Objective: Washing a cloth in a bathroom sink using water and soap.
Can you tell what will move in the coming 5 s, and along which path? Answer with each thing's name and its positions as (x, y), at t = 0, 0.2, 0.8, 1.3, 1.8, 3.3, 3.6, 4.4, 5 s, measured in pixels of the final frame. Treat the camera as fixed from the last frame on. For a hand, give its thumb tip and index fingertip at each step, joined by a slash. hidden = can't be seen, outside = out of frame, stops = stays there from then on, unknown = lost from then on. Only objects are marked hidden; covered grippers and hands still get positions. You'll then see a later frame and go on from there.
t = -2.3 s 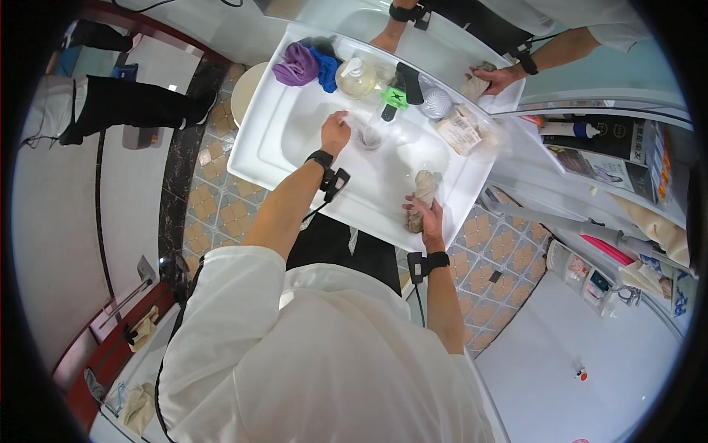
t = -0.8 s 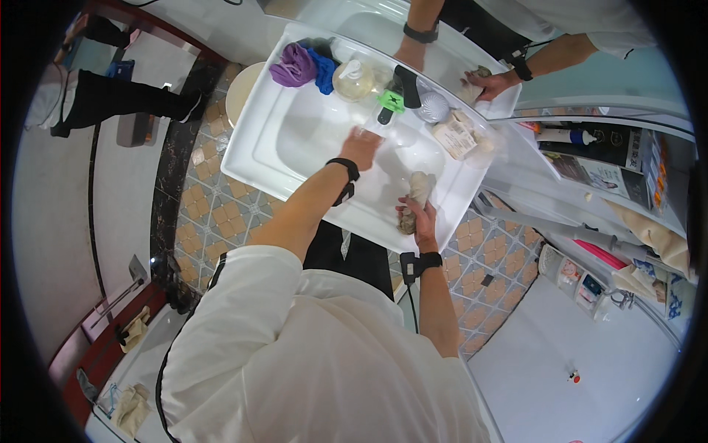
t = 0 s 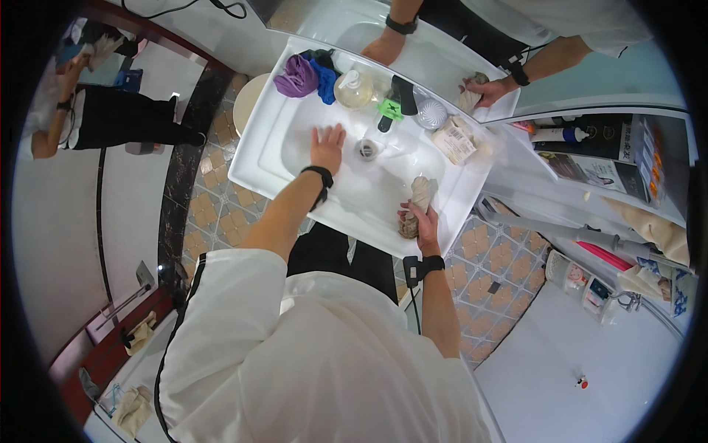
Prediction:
beige cloth: (418, 204) (419, 204) (419, 204) (417, 206) (416, 205) (416, 204) (424, 210) (372, 165) (367, 147)
left hand: (337, 148)/(345, 128) (343, 160)/(346, 136) (353, 142)/(354, 132) (362, 152)/(362, 145) (372, 144)/(377, 143) (369, 172)/(370, 147) (387, 143)/(389, 150) (328, 184)/(320, 171) (314, 182)/(310, 169)
right hand: (412, 202)/(411, 198) (412, 202)/(411, 198) (412, 201)/(411, 198) (412, 205)/(410, 200) (412, 203)/(410, 199) (413, 201)/(411, 197) (423, 203)/(419, 200) (380, 147)/(376, 148) (361, 142)/(361, 141)

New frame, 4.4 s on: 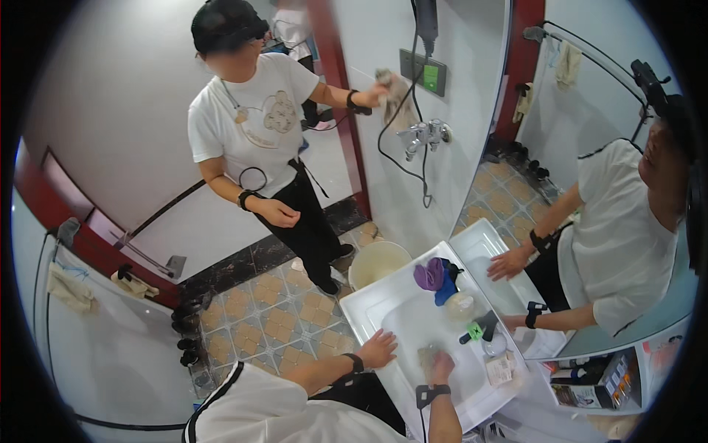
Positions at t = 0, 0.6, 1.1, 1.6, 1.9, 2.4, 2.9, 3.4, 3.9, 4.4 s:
beige cloth: (429, 360) (435, 345) (427, 364) (442, 365) (443, 366) (440, 363) (440, 363) (436, 361) (433, 364) (430, 362)
left hand: (394, 353)/(394, 342) (387, 346)/(390, 336) (395, 352)/(398, 343) (395, 352)/(398, 342) (396, 353)/(399, 342) (395, 353)/(398, 341) (395, 352)/(398, 341) (394, 352)/(397, 341) (396, 352)/(398, 341) (435, 357)/(427, 358)
right hand: (443, 350)/(439, 350) (433, 340)/(433, 339) (437, 370)/(440, 363) (422, 360)/(438, 343) (420, 358)/(438, 343) (443, 340)/(438, 338) (453, 340)/(450, 333) (450, 361)/(454, 360) (429, 375)/(434, 377) (433, 376)/(437, 370)

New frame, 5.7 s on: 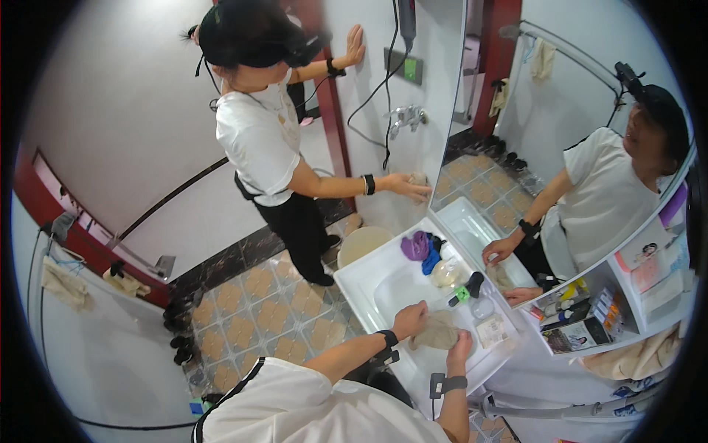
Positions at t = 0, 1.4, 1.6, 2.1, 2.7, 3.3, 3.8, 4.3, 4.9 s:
beige cloth: (437, 331) (430, 338) (430, 338) (439, 337) (439, 339) (410, 333) stops
left hand: (425, 313)/(423, 310) (433, 320)/(437, 314) (426, 316)/(431, 308) (434, 327)/(438, 321) (426, 312)/(429, 304) (390, 324)/(392, 323) (391, 328)/(390, 327) (391, 332)/(394, 327) (390, 337)/(396, 329)
right hand: (461, 328)/(458, 327) (438, 324)/(442, 326) (434, 330)/(440, 328) (435, 339)/(443, 334) (450, 342)/(460, 342) (418, 365)/(432, 359) stops

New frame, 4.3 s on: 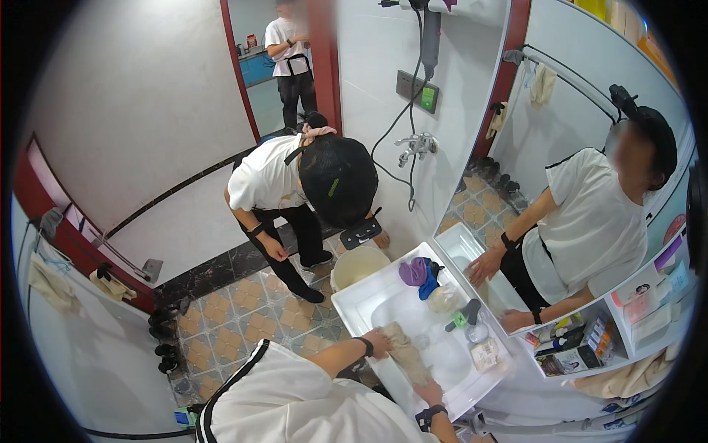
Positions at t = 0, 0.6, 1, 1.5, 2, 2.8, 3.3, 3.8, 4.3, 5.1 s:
beige cloth: (406, 353) (405, 354) (412, 362) (425, 338) (427, 353) (426, 357) (431, 365) (431, 357) (428, 361) (426, 363)
left hand: (385, 352)/(387, 347) (384, 357)/(390, 348) (385, 340)/(390, 338) (410, 305)/(410, 303) (427, 328)/(419, 335) (437, 339)/(435, 340) (445, 346)/(444, 344) (443, 349)/(438, 340) (415, 357)/(410, 349) (412, 357)/(409, 351)
right hand: (413, 383)/(426, 376) (414, 383)/(428, 376) (428, 378)/(439, 373) (454, 354)/(454, 358) (440, 345)/(438, 347) (420, 363)/(436, 345) (421, 368)/(432, 357) (428, 366)/(434, 355) (450, 368)/(455, 357) (448, 360)/(446, 359)

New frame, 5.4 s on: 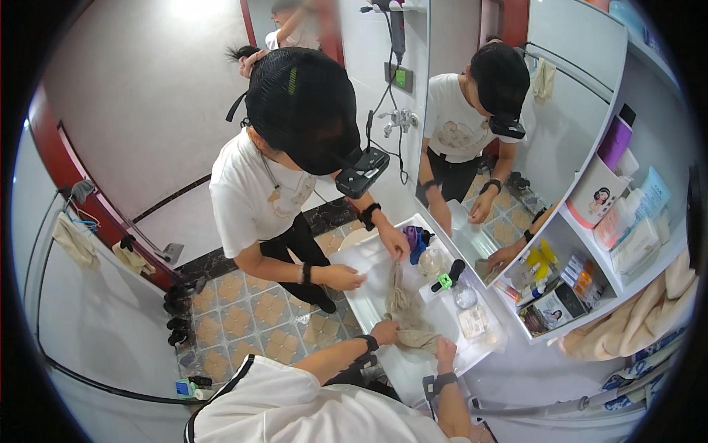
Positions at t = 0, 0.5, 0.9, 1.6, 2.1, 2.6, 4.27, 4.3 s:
beige cloth: (418, 338) (403, 326) (408, 325) (422, 315) (415, 330) (412, 332) (435, 333) (433, 335)
left hand: (401, 333)/(397, 329) (385, 293)/(378, 294) (388, 292)/(385, 296) (403, 289)/(398, 290) (396, 341)/(398, 337) (393, 347)/(397, 343) (434, 324)/(433, 319) (430, 325)/(429, 319)
right hand: (440, 335)/(437, 342) (426, 345)/(431, 350) (437, 340)/(439, 342) (453, 325)/(453, 325) (411, 349)/(412, 340) (402, 356)/(406, 346) (416, 329)/(416, 323) (416, 328)/(416, 322)

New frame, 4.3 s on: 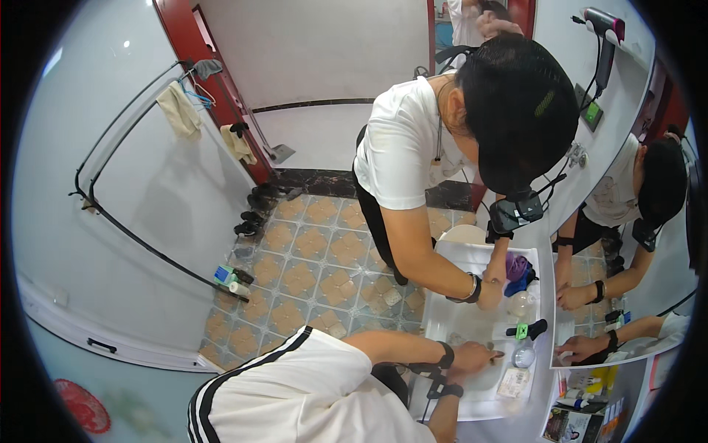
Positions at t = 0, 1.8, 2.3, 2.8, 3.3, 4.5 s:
beige cloth: (476, 368) (473, 368) (460, 365) (476, 366) (472, 351) (467, 342)
left hand: (482, 360)/(485, 354) (458, 352)/(467, 342) (470, 351)/(472, 351) (480, 360)/(487, 357) (468, 337)/(469, 333) (454, 340)/(467, 332)
right hand: (466, 352)/(469, 345) (489, 372)/(485, 362) (478, 363)/(475, 355) (477, 360)/(474, 353) (480, 357)/(479, 350) (452, 352)/(465, 343)

